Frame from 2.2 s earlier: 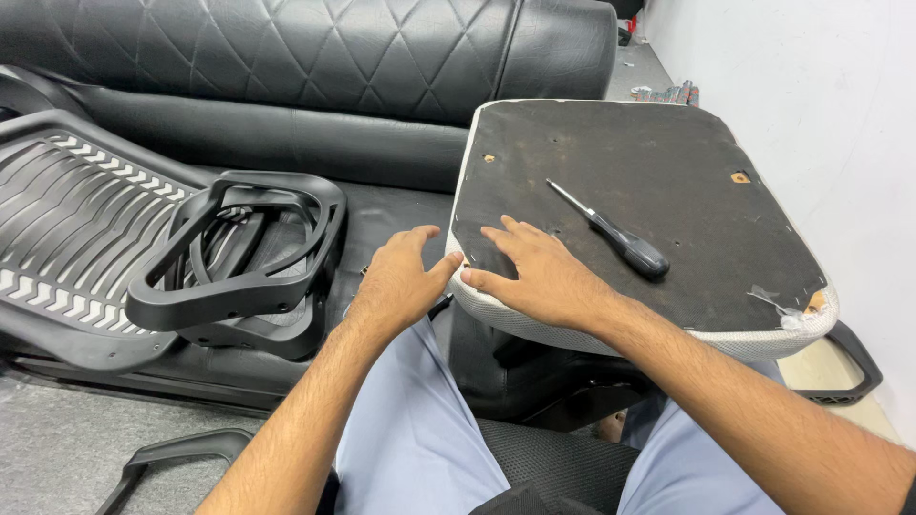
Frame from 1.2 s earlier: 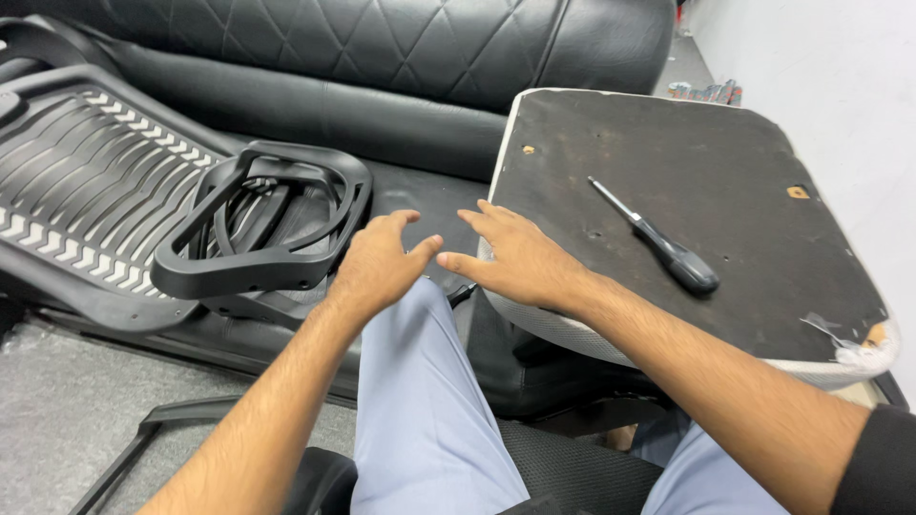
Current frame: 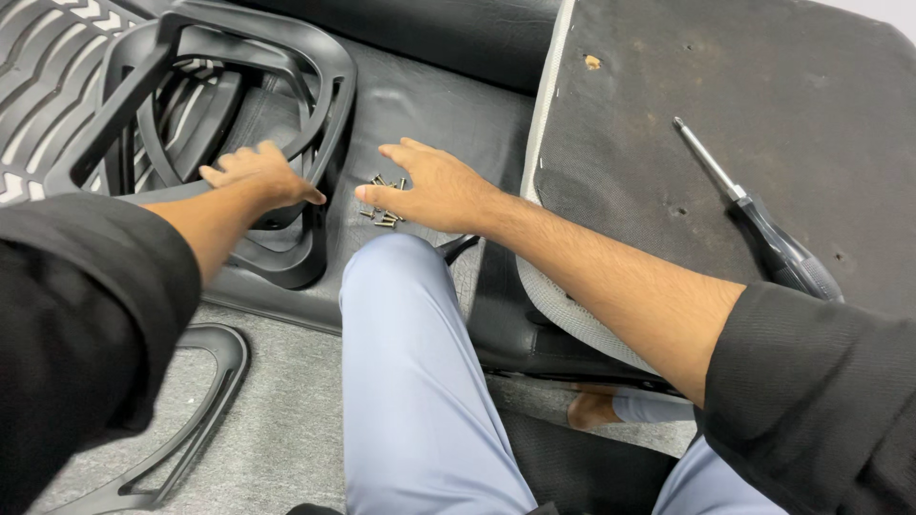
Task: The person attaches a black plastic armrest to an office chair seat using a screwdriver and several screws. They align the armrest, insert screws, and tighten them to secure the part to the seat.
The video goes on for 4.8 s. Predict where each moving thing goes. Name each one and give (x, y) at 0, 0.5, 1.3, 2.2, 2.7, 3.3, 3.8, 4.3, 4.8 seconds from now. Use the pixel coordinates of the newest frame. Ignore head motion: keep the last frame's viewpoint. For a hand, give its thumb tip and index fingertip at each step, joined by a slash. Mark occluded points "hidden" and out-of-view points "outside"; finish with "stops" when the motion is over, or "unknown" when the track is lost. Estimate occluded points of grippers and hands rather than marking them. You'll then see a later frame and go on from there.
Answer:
black plastic armrest: (200, 122) (218, 125) (504, 81) (726, 238) (703, 234) (688, 161) (645, 122) (734, 143) outside
left hand: (323, 203)/(261, 155) (336, 187)/(276, 176) outside outside/(603, 29) outside outside outside outside outside
right hand: (368, 196)/(392, 153) (358, 196)/(386, 143) (474, 150)/(482, 100) (560, 272)/(533, 204) (562, 301)/(547, 207) (520, 321)/(535, 226) (516, 320)/(533, 214) (537, 330)/(561, 202) outside/(891, 221)

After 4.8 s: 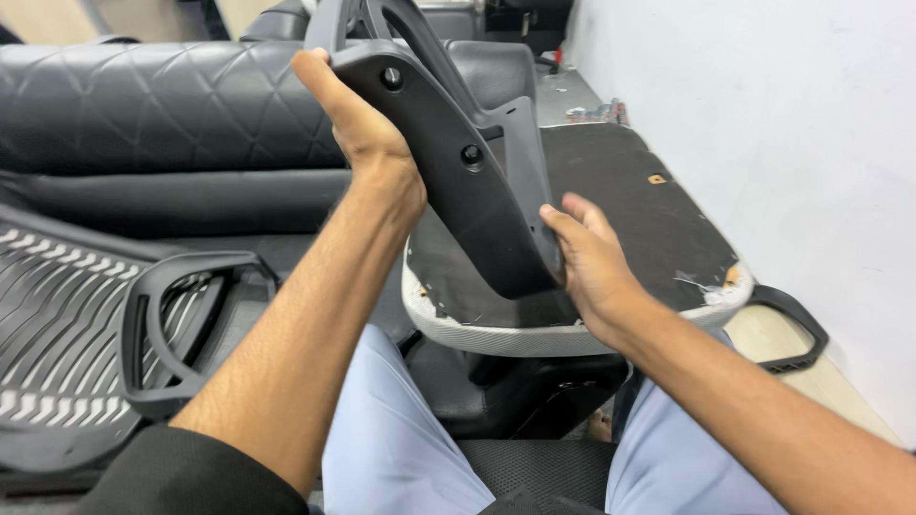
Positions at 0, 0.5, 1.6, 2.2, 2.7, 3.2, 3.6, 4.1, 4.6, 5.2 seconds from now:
black plastic armrest: (461, 154) (617, 140) (858, 177) (734, 225) (684, 230) (680, 245) (672, 240) (667, 232) (670, 225) (691, 220)
office chair seat cushion: (601, 215) (601, 215) (601, 215) (601, 215) (601, 215) (515, 237) (513, 233) (508, 235) (513, 233) (521, 231)
left hand: (307, 62)/(401, 69) (439, 80)/(543, 68) (837, 299)/(854, 343) (740, 334)/(764, 365) (710, 327)/(734, 352) (667, 314)/(690, 348) (645, 308)/(632, 346) (633, 316)/(632, 341) (632, 315)/(636, 346) (643, 312)/(649, 339)
right hand: (547, 201)/(550, 196) (729, 167)/(693, 168) (904, 176)/(911, 243) (758, 231)/(757, 278) (710, 238)/(728, 285) (704, 257)/(710, 288) (696, 258)/(699, 295) (688, 249)/(696, 291) (691, 242)/(697, 275) (721, 232)/(722, 252)

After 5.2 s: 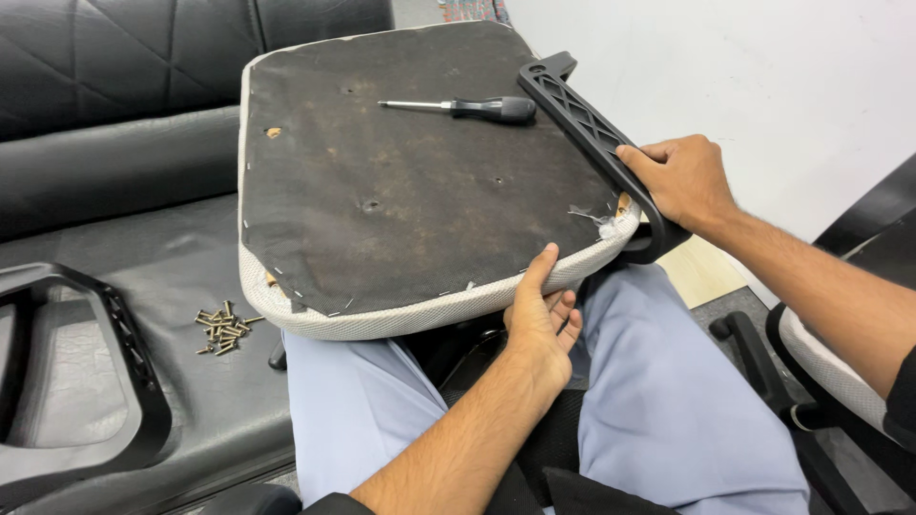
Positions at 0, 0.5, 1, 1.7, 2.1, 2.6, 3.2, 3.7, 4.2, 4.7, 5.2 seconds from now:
black plastic armrest: (594, 140) (589, 133) (584, 137) (581, 139) (582, 131) (580, 125) (587, 129) (589, 125) (585, 117) (591, 128) (595, 133)
left hand: (553, 249)/(561, 273) (559, 239)/(564, 270) (558, 233)/(596, 280) (310, 188)/(285, 205) (325, 197)/(287, 211) (322, 201)/(287, 216) (320, 202)/(289, 220) (316, 204)/(285, 219) (317, 205)/(282, 221) (313, 205)/(287, 220) (310, 206)/(287, 221)
right hand: (624, 152)/(625, 173) (614, 141)/(622, 163) (609, 156)/(615, 171) (598, 182)/(619, 191) (599, 175)/(619, 185) (601, 168)/(621, 181) (591, 179)/(630, 149) (613, 181)/(628, 158) (610, 170)/(627, 153) (615, 187)/(635, 163) (621, 195)/(636, 169)

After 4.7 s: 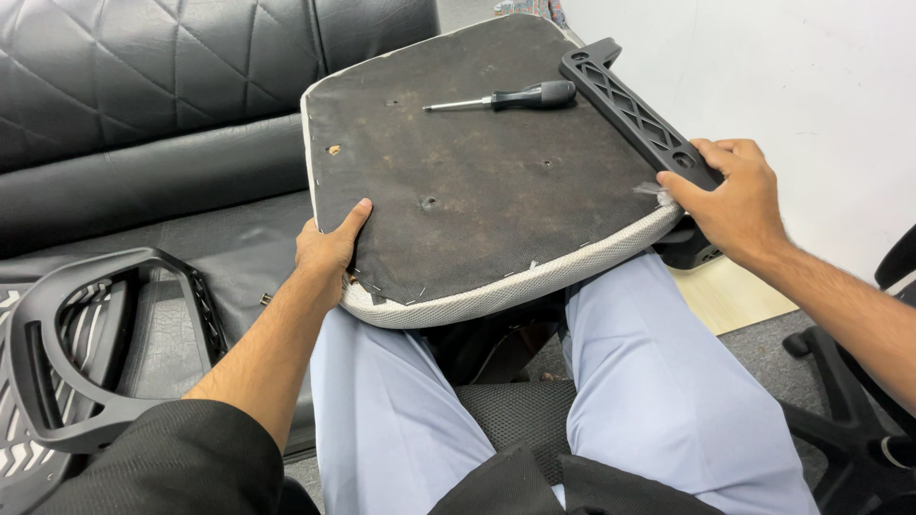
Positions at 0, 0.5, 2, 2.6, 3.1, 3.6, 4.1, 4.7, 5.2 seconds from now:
handful of brass screws: (271, 306) (271, 306) (271, 306) (271, 306) (271, 306) (279, 311) (272, 312) (248, 243) (337, 136)
left hand: (366, 206)/(341, 221) (363, 207)/(341, 222) (312, 199)/(296, 188) (293, 312)/(243, 295) (309, 312)/(262, 286) (300, 320)/(284, 310) (286, 321)/(280, 320) (261, 244)/(261, 243) (355, 145)/(346, 131)
right hand: (665, 182)/(687, 157) (672, 189)/(687, 162) (367, 233)/(365, 190) (337, 240)/(338, 193) (337, 246)/(334, 200) (337, 249)/(334, 201) (335, 252)/(330, 204) (330, 246)/(331, 197) (400, 194)/(399, 167)

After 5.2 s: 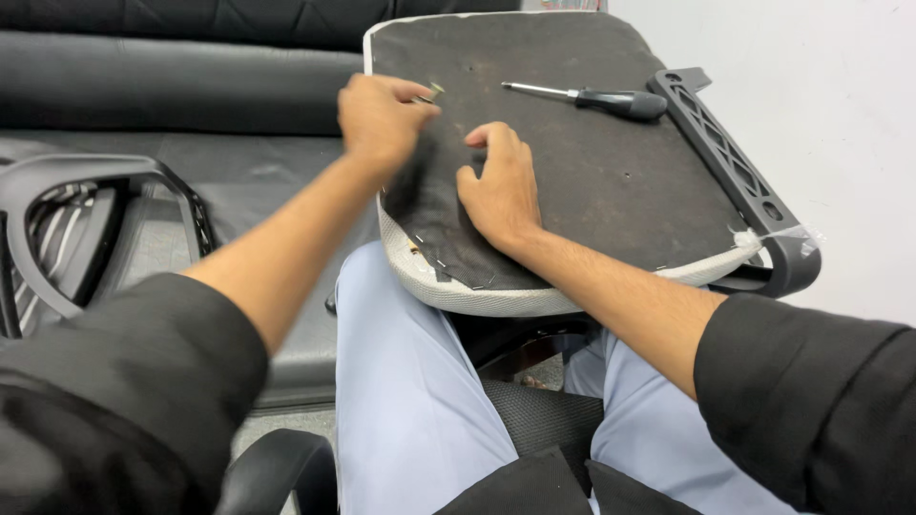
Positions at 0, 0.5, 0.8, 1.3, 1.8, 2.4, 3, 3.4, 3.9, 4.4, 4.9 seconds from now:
handful of brass screws: (426, 96) (527, 152) (561, 174) (556, 178) (554, 183) (557, 184) (555, 186) (555, 177) (541, 169) (549, 177) (551, 179)
left hand: (428, 110)/(421, 92) (525, 158)/(521, 146) (560, 177)/(561, 167) (561, 186)/(562, 170) (571, 199)/(562, 179) (568, 198)/(558, 192) (570, 197)/(558, 190) (574, 186)/(560, 180) (558, 165)/(559, 149) (569, 175)/(572, 154) (576, 177)/(570, 162)
right hand: (467, 173)/(473, 145) (553, 207)/(557, 179) (572, 193)/(575, 158) (578, 183)/(578, 176) (580, 181)/(581, 173) (583, 179)/(581, 171) (579, 186)/(579, 177) (583, 180)/(583, 173) (572, 174)/(576, 166) (574, 168)/(574, 157) (598, 161)/(590, 168)

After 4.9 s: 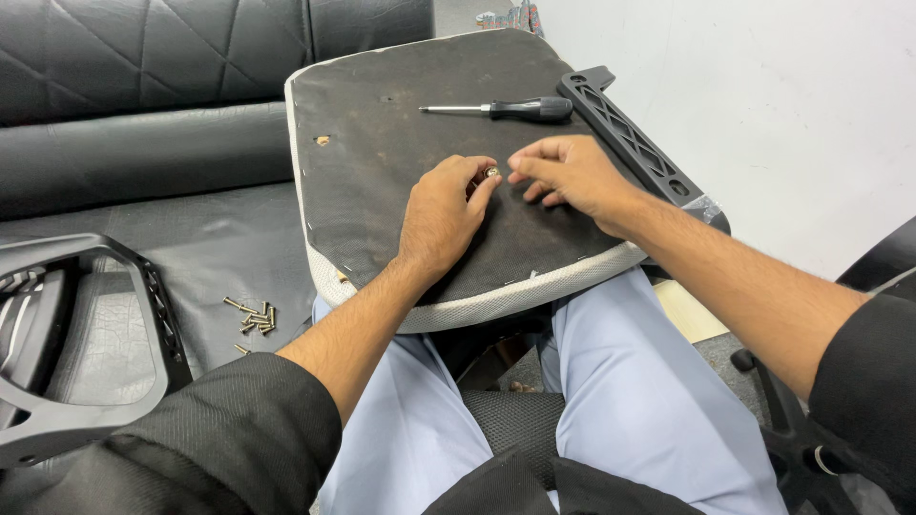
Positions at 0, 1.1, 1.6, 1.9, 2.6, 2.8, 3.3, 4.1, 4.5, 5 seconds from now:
black plastic armrest: (635, 146) (635, 146) (635, 146) (635, 146) (635, 146) (635, 146) (638, 149) (670, 154) stops
black-handled screwdriver: (501, 110) (501, 110) (489, 114) (518, 101) (698, 112) (748, 144) (715, 201) (725, 239) (706, 213) (704, 217)
handful of brass screws: (472, 186) hidden hidden hidden (453, 192) stops
brass screw with washer: (492, 173) (515, 161) (517, 163) (518, 165) (519, 179) (518, 181) (517, 184) (527, 194) (565, 190) (577, 193)
left hand: (496, 180)/(490, 167) (518, 163)/(519, 158) (519, 166)/(520, 161) (520, 168)/(521, 163) (524, 185)/(523, 177) (526, 186)/(522, 180) (528, 192)/(521, 185) (538, 201)/(532, 196) (580, 195)/(569, 190) (591, 202)/(582, 194)
right hand: (517, 161)/(515, 168) (539, 138)/(529, 121) (518, 136)/(522, 110) (546, 108)/(555, 98) (755, 89)/(736, 115) (778, 97)/(748, 115) (646, 163)/(652, 186) (659, 191)/(659, 212) (645, 175)/(652, 194) (650, 178)/(655, 198)

